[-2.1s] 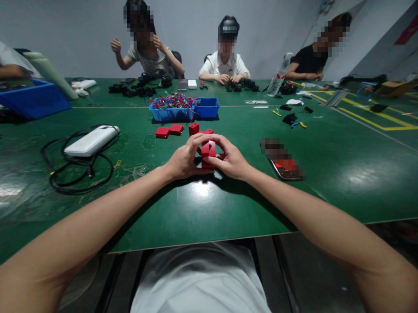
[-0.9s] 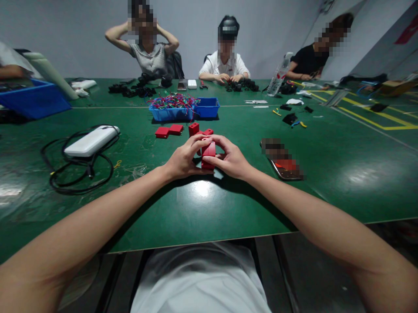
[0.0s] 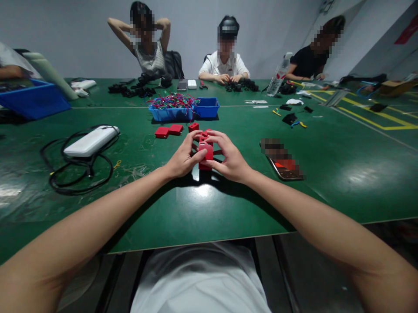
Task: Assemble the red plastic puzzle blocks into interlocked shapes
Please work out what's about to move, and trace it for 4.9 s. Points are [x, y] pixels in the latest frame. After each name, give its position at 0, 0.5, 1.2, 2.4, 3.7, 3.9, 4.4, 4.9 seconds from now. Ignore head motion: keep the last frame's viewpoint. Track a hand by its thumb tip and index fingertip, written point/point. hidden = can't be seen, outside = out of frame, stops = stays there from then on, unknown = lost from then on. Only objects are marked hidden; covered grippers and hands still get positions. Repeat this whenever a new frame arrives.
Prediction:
left hand: [207, 151]/[204, 133] [209, 150]/[206, 139] [211, 149]/[204, 138] [214, 149]/[211, 146] [214, 148]/[209, 146] stops

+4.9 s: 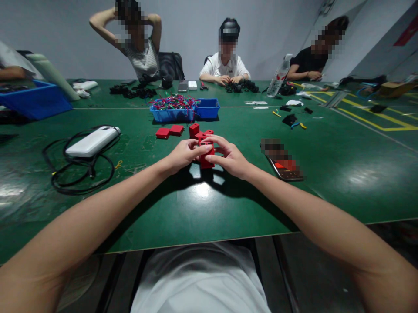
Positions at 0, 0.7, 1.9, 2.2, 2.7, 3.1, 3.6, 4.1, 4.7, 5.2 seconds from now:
red plastic block assembly: [207, 156] [207, 155] [206, 155] [206, 156] [209, 155] [217, 146] [222, 145] [243, 133] [257, 131] [256, 130]
left hand: [214, 147]/[210, 149] [212, 145]/[207, 151] [210, 140]/[207, 155] [211, 144]/[206, 154] [210, 147]/[209, 154] [212, 161]/[211, 156] [210, 165]/[212, 156] stops
right hand: [205, 159]/[201, 143] [204, 163]/[203, 141] [204, 172]/[203, 142] [206, 172]/[203, 142] [209, 167]/[205, 142] [214, 157]/[217, 138] [222, 149]/[216, 137] [247, 140]/[240, 125] [258, 136]/[257, 127] [223, 156]/[215, 146]

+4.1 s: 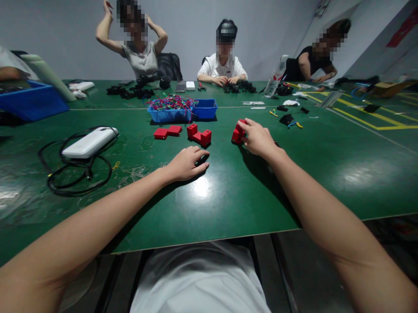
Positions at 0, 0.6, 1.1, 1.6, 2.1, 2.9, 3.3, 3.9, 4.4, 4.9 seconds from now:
red plastic block assembly: [239, 132] [253, 130] stops
red plastic block assembly: [199, 136] [199, 136] [199, 136] [199, 136] [199, 139] [198, 145] [206, 146] [209, 148] [206, 152] [208, 153]
left hand: [209, 164]/[209, 155] [208, 165]/[209, 155] [207, 164]/[208, 154] [207, 163]/[208, 139] [207, 163]/[206, 144] [202, 157]/[204, 148] [206, 161]/[211, 151] [206, 154]/[206, 152] [205, 151]/[204, 158] [206, 157]/[207, 158]
right hand: [244, 139]/[236, 124] [254, 135]/[253, 126] [220, 155]/[213, 145] [220, 156]/[212, 146] [220, 155]/[212, 146] [220, 156]/[206, 149] [212, 152]/[209, 157] [209, 152]/[213, 155] stops

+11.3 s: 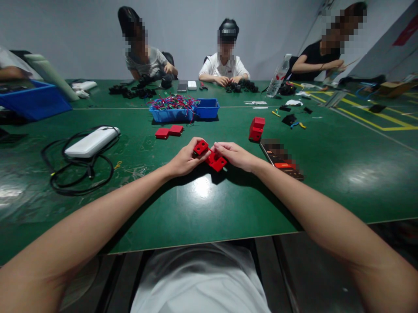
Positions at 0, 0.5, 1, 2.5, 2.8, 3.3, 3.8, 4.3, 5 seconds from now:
red plastic block assembly: [210, 156] [206, 151] [212, 147] [210, 148] [213, 148] [211, 146] [211, 150] [215, 153] [215, 151]
left hand: [211, 154]/[206, 147] [205, 146]/[200, 141] [207, 154]/[205, 144] [208, 149]/[203, 139] [208, 155]/[204, 142] [207, 150]/[204, 139] [209, 159]/[207, 138] [212, 165]/[211, 136] [210, 162]/[212, 142]
right hand: [212, 145]/[212, 155] [210, 164]/[207, 146] [212, 153]/[213, 140] [213, 158]/[213, 140] [213, 157]/[215, 142] [212, 160]/[215, 144] [212, 165]/[212, 149] [208, 168]/[207, 152] [210, 165]/[205, 150]

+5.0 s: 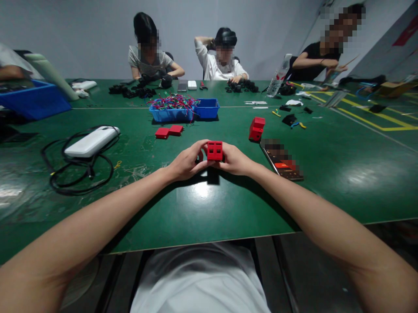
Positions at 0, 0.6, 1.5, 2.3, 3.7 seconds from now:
red plastic block assembly: [215, 151] [213, 149] [209, 149] [206, 151] [209, 146]
left hand: [210, 162]/[211, 143] [211, 160]/[210, 142] [210, 154]/[206, 138] [207, 148]/[205, 137] [207, 153]/[202, 141]
right hand: [210, 165]/[205, 150] [210, 164]/[205, 156] [211, 166]/[203, 156] [210, 160]/[211, 160] [211, 157]/[211, 145]

